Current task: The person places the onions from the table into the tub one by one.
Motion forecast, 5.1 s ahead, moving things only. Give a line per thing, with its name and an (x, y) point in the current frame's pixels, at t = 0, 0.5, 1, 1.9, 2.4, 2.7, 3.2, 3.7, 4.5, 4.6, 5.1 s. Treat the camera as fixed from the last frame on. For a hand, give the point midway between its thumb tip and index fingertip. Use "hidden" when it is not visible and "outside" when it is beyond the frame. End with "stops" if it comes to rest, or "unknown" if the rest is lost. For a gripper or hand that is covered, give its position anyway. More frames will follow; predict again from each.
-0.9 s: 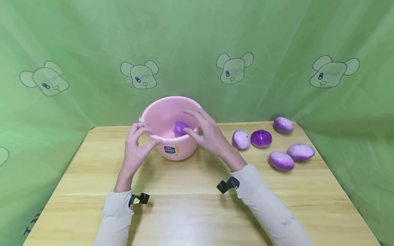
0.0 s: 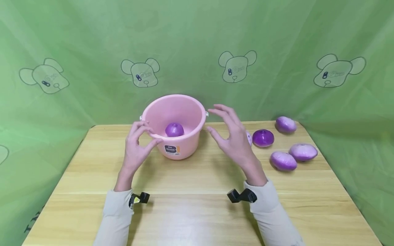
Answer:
right hand: (218, 119) (232, 116) (247, 114) (253, 120) (253, 122) (252, 125) (249, 128) (247, 131) (243, 135) stops

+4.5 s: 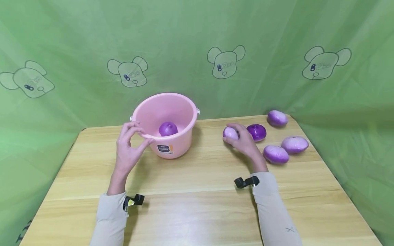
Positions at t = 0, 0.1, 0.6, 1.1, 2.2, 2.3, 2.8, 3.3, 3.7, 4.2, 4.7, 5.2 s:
pale purple onion: (231, 135) (231, 135) (231, 135) (232, 132) (235, 124) (236, 123) (235, 123) (230, 128) (226, 130) (221, 128) (217, 121) (209, 109)
right hand: (236, 131) (236, 132) (236, 133) (237, 130) (239, 121) (239, 121) (239, 121) (233, 126) (230, 127) (225, 126) (221, 120) (214, 108)

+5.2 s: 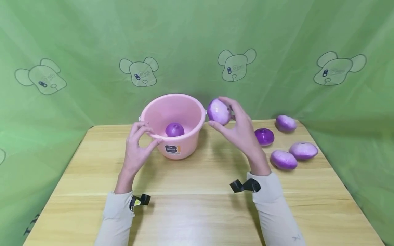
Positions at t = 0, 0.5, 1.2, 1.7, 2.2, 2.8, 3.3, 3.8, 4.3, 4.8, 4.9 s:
pale purple onion: (219, 111) (205, 107) (196, 108) (191, 113) (180, 126) (164, 135) stops
right hand: (224, 111) (211, 106) (201, 108) (195, 113) (195, 119) (201, 124) (215, 126) (238, 128) (255, 128) (272, 123) (273, 123)

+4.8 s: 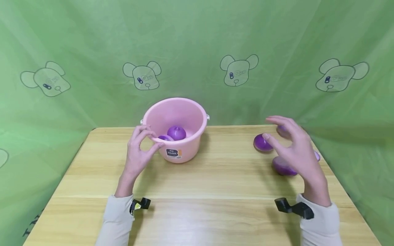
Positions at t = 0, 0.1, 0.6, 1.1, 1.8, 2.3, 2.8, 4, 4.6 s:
right hand: (274, 129) (275, 128) (282, 129) (285, 132) (288, 139) (283, 149) (282, 154) (276, 162) (279, 159)

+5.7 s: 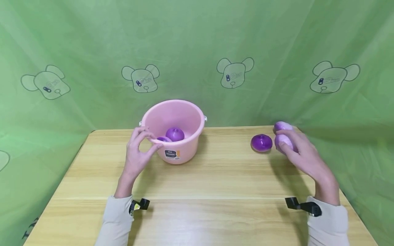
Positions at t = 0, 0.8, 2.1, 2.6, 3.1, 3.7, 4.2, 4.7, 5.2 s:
pale purple onion: (286, 144) (289, 139) (284, 133) (282, 130) (279, 126) (274, 123) (269, 123) (262, 121) (257, 120)
right hand: (286, 137) (290, 133) (286, 129) (283, 126) (281, 123) (275, 121) (270, 120) (263, 118) (258, 117)

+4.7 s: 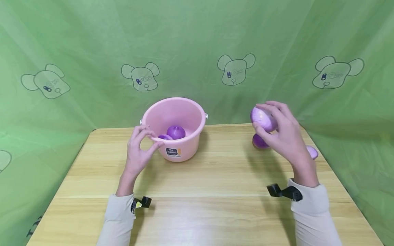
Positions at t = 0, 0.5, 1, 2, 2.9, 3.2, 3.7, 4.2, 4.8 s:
pale purple onion: (263, 119) (258, 117) (254, 116) (239, 116) (226, 115) (220, 117) (208, 117) (199, 118) (189, 119)
right hand: (265, 116) (260, 115) (255, 114) (242, 114) (228, 113) (223, 115) (211, 115) (203, 117) (192, 118)

